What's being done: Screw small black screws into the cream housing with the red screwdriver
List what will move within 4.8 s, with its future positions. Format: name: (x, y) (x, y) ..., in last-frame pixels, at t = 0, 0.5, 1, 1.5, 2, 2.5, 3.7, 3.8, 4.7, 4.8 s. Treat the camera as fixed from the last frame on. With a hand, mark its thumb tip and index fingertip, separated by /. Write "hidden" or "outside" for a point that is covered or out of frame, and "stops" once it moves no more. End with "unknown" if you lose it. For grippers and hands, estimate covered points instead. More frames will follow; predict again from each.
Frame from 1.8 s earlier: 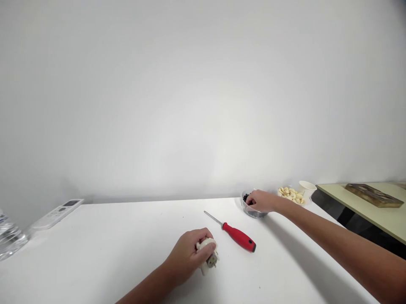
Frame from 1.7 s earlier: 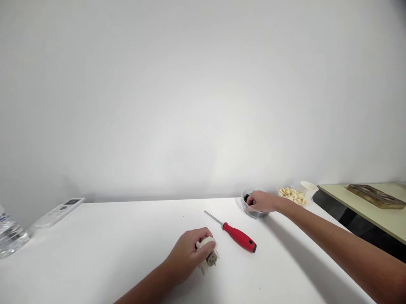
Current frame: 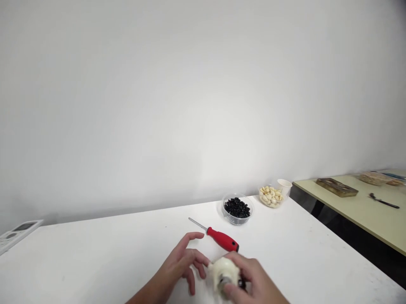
cream plastic housing with motor: (225, 274) outside outside hidden hidden hidden hidden hidden hidden hidden
left hand: (198, 251)/(202, 237) (196, 237)/(202, 237) (197, 245)/(203, 248) (197, 249)/(201, 254) (197, 254)/(200, 258) (197, 255)/(199, 260) (198, 256)/(199, 262) (198, 257)/(199, 262) (198, 257)/(197, 257) (197, 254)/(198, 254)
right hand: (228, 285)/(224, 273) outside unknown

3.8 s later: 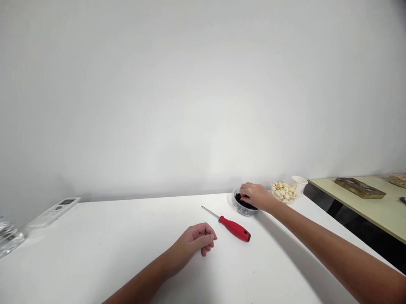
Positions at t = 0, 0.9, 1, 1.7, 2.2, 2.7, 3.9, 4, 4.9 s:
red screwdriver: (231, 226) (231, 226) (231, 226) (231, 226) (231, 226) (231, 226) (231, 226) (231, 226) (231, 218)
small black screw: hidden (212, 234) (213, 233) (215, 233) (216, 236) (216, 236) (216, 234) (217, 234) (187, 204)
left hand: (213, 238)/(214, 242) (213, 238)/(212, 238) (212, 236)/(212, 236) (215, 235)/(215, 235) (218, 240)/(215, 239) (217, 237)/(213, 240) (218, 238)/(216, 236) (218, 237)/(218, 233) (186, 207)/(188, 206)
right hand: (241, 200)/(239, 195) (215, 233)/(218, 238) (217, 233)/(218, 237) (222, 228)/(219, 227) (221, 237)/(220, 236) (218, 238)/(218, 239) (220, 232)/(219, 235) (221, 231)/(218, 234) (229, 216)/(227, 215)

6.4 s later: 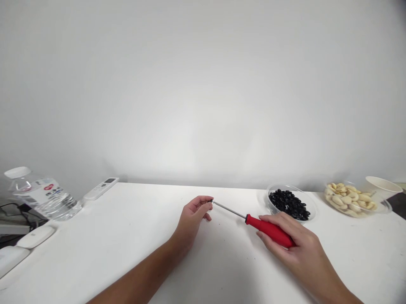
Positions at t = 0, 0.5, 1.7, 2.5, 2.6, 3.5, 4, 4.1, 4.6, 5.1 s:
red screwdriver: (263, 227) (262, 225) (256, 226) (259, 222) (258, 223) (256, 218) (256, 231) (257, 230) stops
right hand: (262, 232)/(259, 222) (263, 231)/(260, 221) (262, 229)/(262, 236) (264, 218)/(271, 239) (263, 219)/(269, 233) (263, 218)/(266, 227) (252, 238)/(255, 238) (253, 236)/(255, 237) (256, 233)/(257, 223) (262, 224)/(265, 237)

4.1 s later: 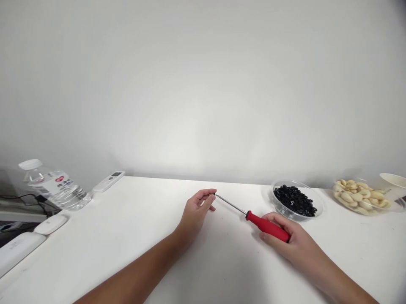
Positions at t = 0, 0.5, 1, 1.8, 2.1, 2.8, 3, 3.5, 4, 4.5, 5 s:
red screwdriver: (262, 224) (265, 220) (263, 221) (263, 219) (258, 221) (254, 220) (260, 214) (261, 212) stops
small black screw: (214, 193) (215, 195) (216, 196) (213, 193) (220, 197) (224, 202) (211, 192) stops
left hand: (214, 194)/(216, 192) (214, 196)/(217, 193) (214, 196)/(218, 195) (212, 194)/(214, 192) (219, 201)/(219, 197) (222, 205)/(224, 202) (211, 193)/(214, 192) stops
right hand: (258, 229)/(259, 230) (261, 226)/(262, 217) (267, 218)/(270, 231) (269, 214)/(283, 235) (263, 222)/(270, 230) (261, 225)/(260, 225) (270, 218)/(266, 217) (272, 222)/(268, 209) stops

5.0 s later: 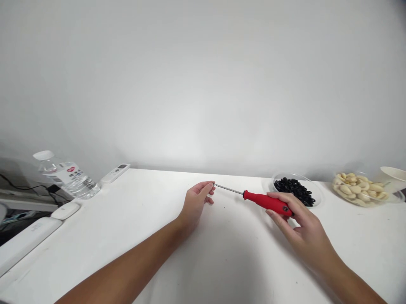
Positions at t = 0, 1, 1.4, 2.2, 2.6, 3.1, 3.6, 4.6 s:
red screwdriver: (261, 200) (262, 200) (262, 200) (266, 202) (263, 202) (263, 208) (260, 208) (256, 212)
small black screw: (214, 183) (214, 183) (214, 184) (216, 186) (215, 185) (215, 186) (210, 183) (227, 198)
left hand: (212, 184)/(214, 185) (212, 185)/(215, 185) (212, 185)/(215, 185) (215, 187)/(218, 185) (215, 187)/(217, 185) (215, 187)/(217, 185) (211, 185)/(212, 183) (227, 199)/(227, 201)
right hand: (272, 210)/(267, 197) (273, 209)/(268, 196) (272, 209)/(268, 197) (276, 202)/(279, 215) (273, 202)/(273, 205) (274, 202)/(284, 231) (264, 208)/(272, 221) (261, 218)/(260, 210)

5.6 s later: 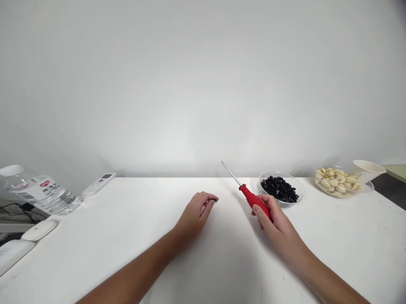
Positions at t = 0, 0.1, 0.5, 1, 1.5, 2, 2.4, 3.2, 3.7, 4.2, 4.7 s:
red screwdriver: (251, 198) (252, 197) (250, 196) (247, 206) (245, 209) (245, 210) (241, 214) (229, 238) (229, 246) stops
cream plastic housing with motor: hidden hidden hidden hidden hidden hidden (278, 209) (278, 209) (278, 209) (270, 212) (248, 229)
small black screw: (216, 200) (213, 202) (211, 200) (203, 189) (200, 189) (202, 188) (203, 191) (204, 189) (212, 195) (223, 209) (232, 217)
left hand: (212, 200)/(218, 202) (211, 201)/(216, 206) (206, 199)/(211, 207) (202, 189)/(207, 187) (199, 188)/(205, 187) (199, 187)/(205, 187) (201, 189)/(207, 189) (202, 189)/(207, 189) (210, 198)/(215, 195) (218, 210)/(225, 209) (230, 220)/(233, 218)
right hand: (256, 203)/(253, 202) (256, 203)/(253, 203) (255, 203)/(253, 203) (250, 210)/(250, 211) (250, 217)/(249, 213) (250, 218)/(249, 215) (245, 219)/(245, 220) (242, 248)/(232, 234) (261, 214)/(261, 203) (266, 214)/(259, 204) (241, 225)/(236, 218)

